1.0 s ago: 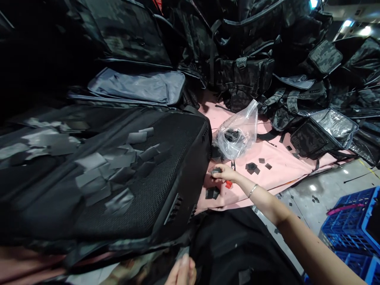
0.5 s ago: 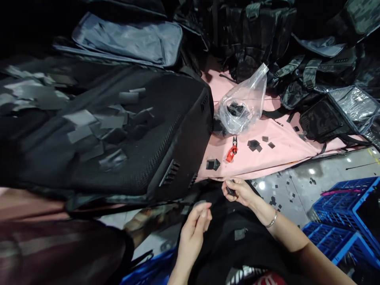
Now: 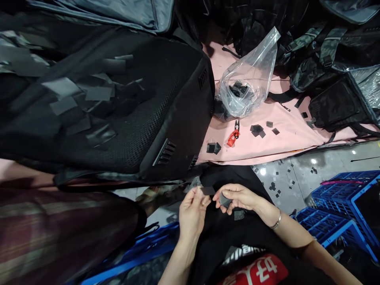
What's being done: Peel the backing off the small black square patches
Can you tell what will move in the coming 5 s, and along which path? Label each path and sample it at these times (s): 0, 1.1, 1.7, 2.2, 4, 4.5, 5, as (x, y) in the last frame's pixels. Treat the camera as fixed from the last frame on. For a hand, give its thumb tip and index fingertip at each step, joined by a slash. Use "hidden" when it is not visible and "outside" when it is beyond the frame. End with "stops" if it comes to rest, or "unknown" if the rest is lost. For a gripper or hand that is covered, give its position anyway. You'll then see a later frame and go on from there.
bunch of black square patches: (225, 200) (243, 193) (240, 169) (257, 156) hidden hidden hidden
left hand: (205, 188)/(205, 195) (208, 167)/(206, 173) (215, 178)/(215, 179) (214, 184)/(214, 184) (209, 202)/(213, 206) (224, 188)/(220, 197) (220, 166)/(216, 175)
right hand: (223, 191)/(215, 200) (236, 184)/(231, 187) (230, 167)/(232, 171) (257, 142)/(250, 147) unknown

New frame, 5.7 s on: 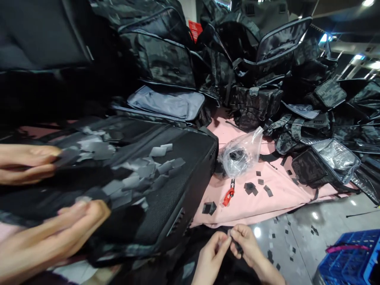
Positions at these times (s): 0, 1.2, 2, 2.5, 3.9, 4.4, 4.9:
bunch of black square patches: (237, 248) hidden (233, 251) hidden (239, 241) (249, 217) (256, 200)
left hand: (231, 238)/(228, 248) (210, 243)/(211, 241) (218, 235)/(217, 241) (210, 242)/(204, 251) (215, 245)/(209, 248) (221, 240)/(223, 238) (219, 239)/(223, 241)

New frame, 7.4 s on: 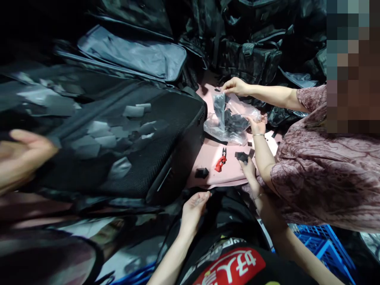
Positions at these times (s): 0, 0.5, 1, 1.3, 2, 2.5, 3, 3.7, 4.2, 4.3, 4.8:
bunch of translucent backing pieces: (195, 203) (207, 198) hidden hidden hidden hidden hidden (202, 195) (198, 194) (199, 195) hidden
left hand: (211, 193)/(210, 198) (221, 194)/(219, 190) (213, 192)/(212, 197) (198, 190)/(195, 201) (210, 196)/(211, 196) (214, 195)/(215, 193) (214, 195)/(213, 198) (213, 194)/(211, 200) (211, 194)/(208, 203) stops

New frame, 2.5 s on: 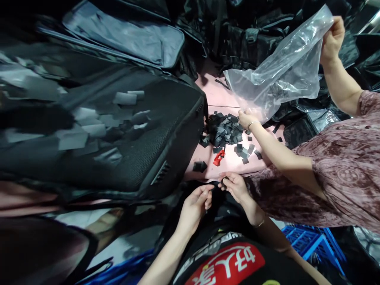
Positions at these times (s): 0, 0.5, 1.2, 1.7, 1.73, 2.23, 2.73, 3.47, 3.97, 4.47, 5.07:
bunch of translucent backing pieces: hidden hidden (199, 189) (196, 189) (196, 189) hidden hidden hidden (174, 191) hidden hidden
left hand: (211, 190)/(213, 188) (211, 190)/(211, 193) (210, 189)/(208, 195) (209, 189)/(205, 198) (209, 189)/(205, 198) (209, 192)/(207, 198) (193, 191)/(195, 194) (210, 192)/(210, 196) (203, 187)/(202, 191) (206, 190)/(206, 195) (226, 191)/(225, 189)
right hand: (223, 180)/(222, 176) (216, 186)/(216, 190) (218, 190)/(216, 185) (214, 190)/(215, 192) (214, 190)/(215, 192) (215, 190)/(220, 196) unknown

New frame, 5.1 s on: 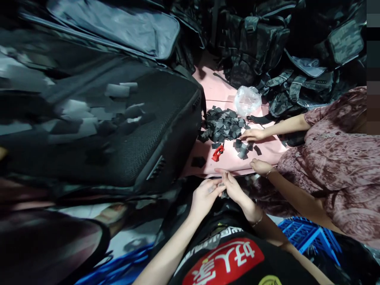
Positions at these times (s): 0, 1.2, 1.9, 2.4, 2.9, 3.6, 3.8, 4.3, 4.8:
bunch of black square patches: hidden (232, 179) (225, 185) hidden hidden hidden hidden hidden hidden
bunch of translucent backing pieces: hidden hidden (188, 195) (180, 190) (172, 200) (195, 196) (186, 195) (178, 200) (193, 196)
left hand: (224, 186)/(223, 185) (204, 186)/(203, 194) (198, 187)/(201, 191) (187, 191)/(186, 196) (180, 199)/(179, 200) (210, 190)/(208, 194) (201, 187)/(200, 191) (195, 191)/(194, 194) (207, 190)/(205, 194)
right hand: (224, 172)/(215, 173) (231, 169)/(227, 169) (214, 186)/(218, 192) (230, 167)/(232, 175) (240, 160)/(240, 154) (212, 195)/(213, 193) (224, 167)/(228, 173) (244, 153)/(236, 159) (222, 177)/(217, 181)

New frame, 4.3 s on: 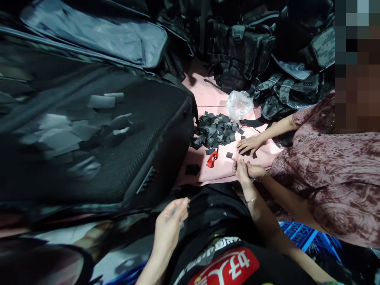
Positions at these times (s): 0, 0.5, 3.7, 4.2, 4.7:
bunch of translucent backing pieces: (173, 211) (188, 205) hidden (158, 229) (173, 212)
left hand: (190, 200)/(190, 203) (202, 198)/(202, 202) (184, 189)/(182, 201) (164, 210)/(161, 220) (180, 198)/(180, 199)
right hand: (239, 157)/(231, 163) (218, 183)/(213, 187) (210, 178)/(203, 187) (205, 165)/(202, 161) (191, 171)/(190, 169)

